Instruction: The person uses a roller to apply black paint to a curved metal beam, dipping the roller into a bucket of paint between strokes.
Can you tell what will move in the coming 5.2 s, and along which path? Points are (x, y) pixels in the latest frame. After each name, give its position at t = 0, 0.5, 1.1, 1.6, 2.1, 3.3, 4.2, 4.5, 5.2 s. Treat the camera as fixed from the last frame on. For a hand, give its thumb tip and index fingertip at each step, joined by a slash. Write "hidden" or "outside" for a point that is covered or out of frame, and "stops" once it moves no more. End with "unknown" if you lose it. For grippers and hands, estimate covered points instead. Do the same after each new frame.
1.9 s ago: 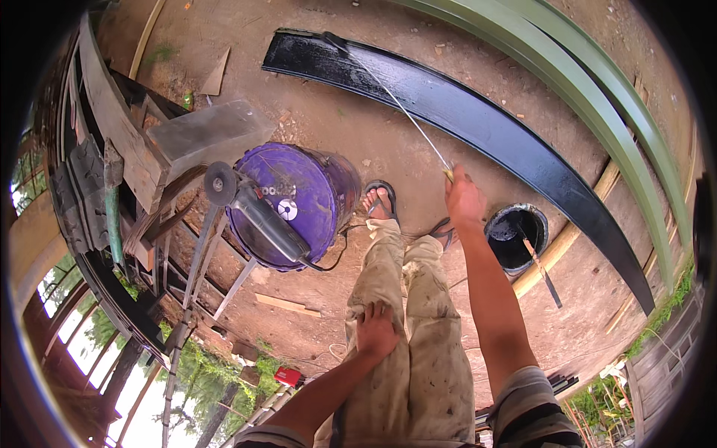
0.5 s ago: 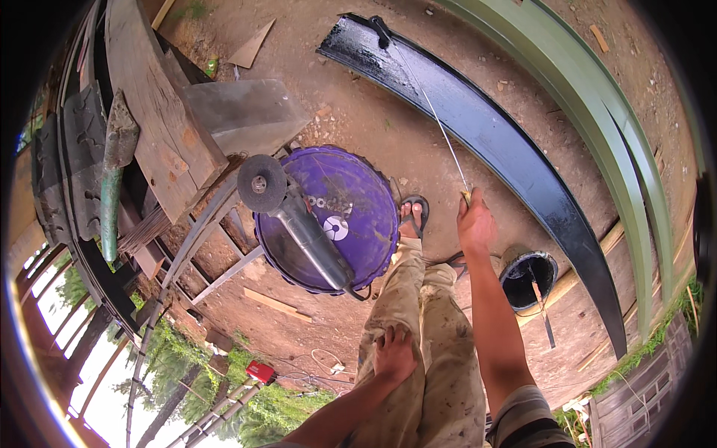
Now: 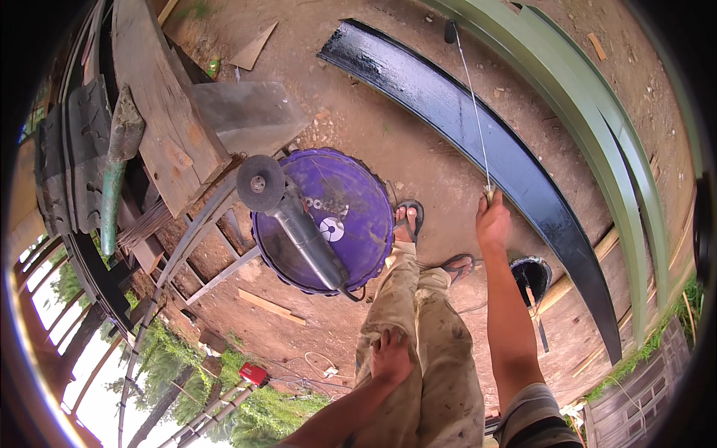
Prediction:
long-handled paint roller: (474, 103) (447, 119) (474, 156) (421, 111) (499, 187) (456, 149) (540, 226) (498, 154) (501, 208)
left hand: (408, 359)/(405, 334) (406, 358)/(404, 334) (407, 359)/(404, 334) (404, 357)/(403, 336) (402, 358)/(401, 334) (391, 354)/(392, 334) stops
right hand: (483, 197)/(492, 196) (482, 209)/(491, 209) (488, 257)/(497, 255) (453, 199)/(462, 197) (504, 278)/(513, 277) (471, 245)/(479, 244) (550, 308)/(542, 322) (527, 226)/(526, 247) (521, 295)/(519, 302)

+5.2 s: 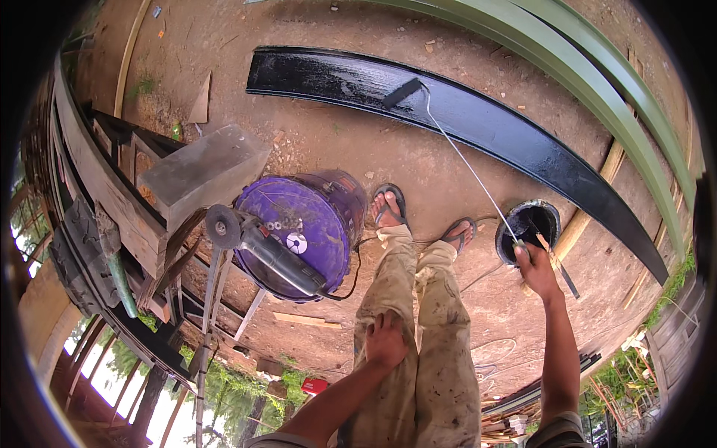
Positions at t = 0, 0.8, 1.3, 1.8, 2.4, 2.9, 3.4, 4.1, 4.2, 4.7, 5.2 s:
long-handled paint roller: (466, 164) (520, 160) (304, 78) (482, 138) (277, 95) (279, 81) (253, 56) (518, 169) (544, 187) (592, 295) (534, 354)
left hand: (402, 339)/(398, 319) (396, 330)/(394, 312) (393, 316)/(387, 300) (402, 313)/(396, 297) (408, 315)/(402, 302) (408, 308)/(402, 295) (404, 301)/(401, 290) (393, 314)/(389, 301) (397, 316)/(391, 301) (436, 322)/(431, 309) (472, 361)/(468, 351)
right hand: (515, 249)/(519, 255) (582, 233)/(587, 240) (361, 93)/(401, 120) (562, 191)/(579, 216) (340, 101)/(385, 128) (353, 82)/(407, 100) (289, 45)/(330, 53) (577, 221)/(588, 226) (593, 243)/(598, 253) (583, 345)/(575, 355) (504, 387)/(495, 394)

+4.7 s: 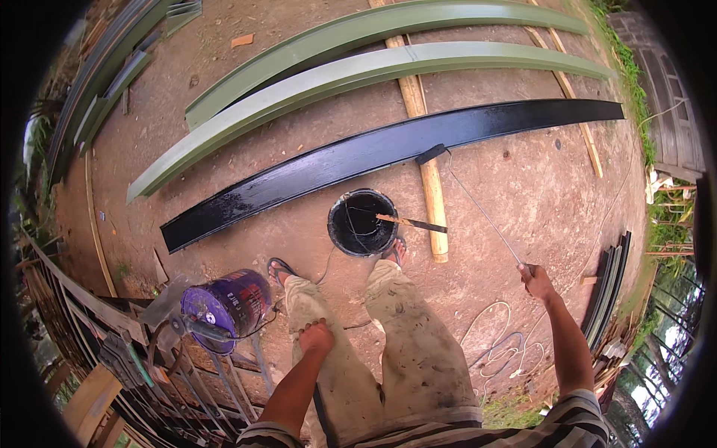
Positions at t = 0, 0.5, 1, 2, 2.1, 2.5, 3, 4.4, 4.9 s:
long-handled paint roller: (486, 214) (486, 308) (504, 338) (566, 337) (561, 341) (551, 345) (556, 340) (557, 312) (556, 287)
left hand: (327, 332)/(322, 324) (395, 351)/(391, 344) (346, 388)/(344, 380) (592, 413)/(596, 402) (613, 436)/(619, 422) unknown
right hand: (519, 265)/(526, 279) (473, 357)/(469, 368) (482, 374)/(480, 378) (546, 357)/(544, 361) (542, 358)/(540, 362) (533, 364)/(531, 367) (537, 362)/(536, 365) (531, 350)/(532, 353) (519, 344)/(520, 346)

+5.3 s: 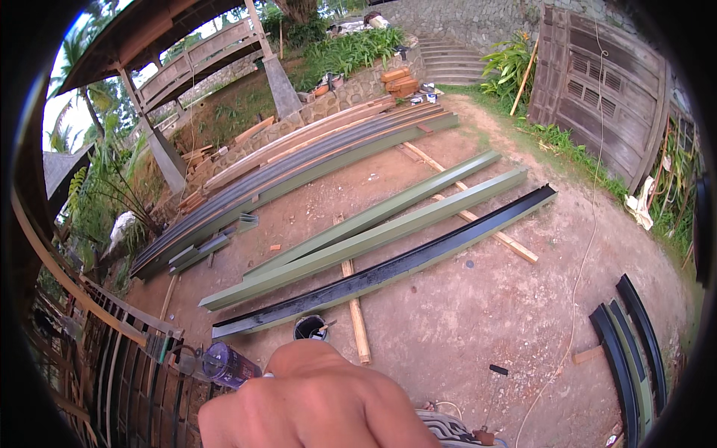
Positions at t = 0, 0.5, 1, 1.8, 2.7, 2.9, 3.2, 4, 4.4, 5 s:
long-handled paint roller: (492, 401) (491, 395) (491, 393) (489, 402) (490, 404) (490, 404) (492, 399) (495, 348) (486, 238) (472, 216)
left hand: outside outside outside outside outside outside (388, 423)/(388, 407) (417, 329)/(420, 327) (397, 257)/(401, 257) (418, 243)/(418, 247)
right hand: (472, 427)/(473, 429) (468, 429)/(471, 430) (469, 429)/(473, 431) (469, 435)/(473, 437) (468, 439)/(473, 442) (468, 441)/(475, 442) (471, 438)/(473, 441) (487, 384)/(490, 387) (482, 268)/(483, 274) (456, 235)/(455, 239)

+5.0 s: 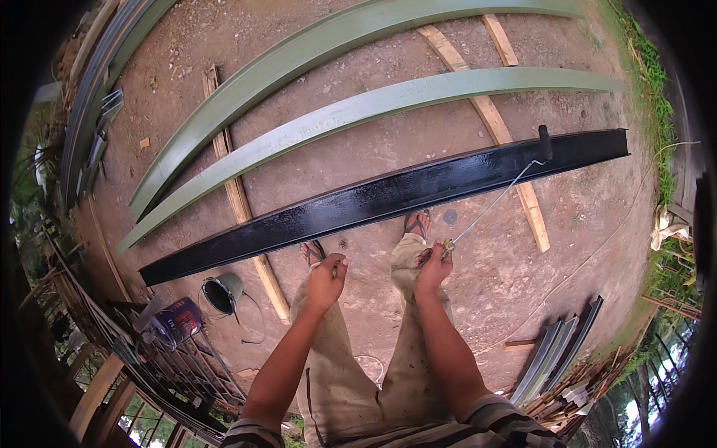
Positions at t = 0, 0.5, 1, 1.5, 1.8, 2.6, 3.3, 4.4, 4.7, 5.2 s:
long-handled paint roller: (499, 198) (506, 188) (485, 187) (465, 184) (457, 185) (448, 175) (451, 173) (449, 167) (460, 169) (466, 167)
left hand: (345, 261)/(344, 259) (355, 173)/(350, 171) (322, 256)/(342, 240) (340, 248)/(360, 232) (345, 246)/(365, 229) (309, 147)/(295, 131) (259, 169)/(270, 164) (283, 102)/(281, 107) (306, 99)/(293, 117) (283, 94)/(289, 107)
right hand: (440, 240)/(434, 247) (465, 213)/(454, 223) (453, 214)/(443, 226) (433, 219)/(423, 230) (427, 220)/(417, 232) (406, 221)/(400, 231) (406, 221)/(398, 233) (404, 219)/(398, 230) (411, 218)/(405, 228) (415, 215)/(409, 225)

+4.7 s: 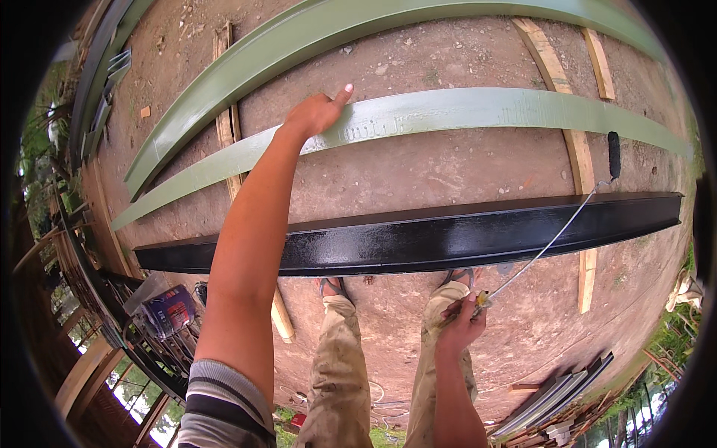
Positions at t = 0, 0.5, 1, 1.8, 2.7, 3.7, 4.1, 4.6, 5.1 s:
long-handled paint roller: (552, 241) (560, 240) (524, 172) (316, 295) (548, 333) (240, 379) (220, 345) (214, 338) (184, 335)
left hand: (352, 86)/(328, 107) (317, 72)/(324, 93) (309, 293)/(320, 282) (337, 371)/(335, 360) (425, 440)/(424, 421) outside/(337, 447) (273, 442)/(267, 431) (224, 354)/(223, 343) (213, 318)/(215, 305)
right hand: (475, 292)/(463, 301) (482, 291)/(469, 299) (447, 298)/(449, 301) (386, 392)/(402, 385) (544, 391)/(553, 382) (279, 401)/(289, 397) (243, 361)/(253, 360) (230, 366)/(235, 355) (195, 359)/(197, 351)

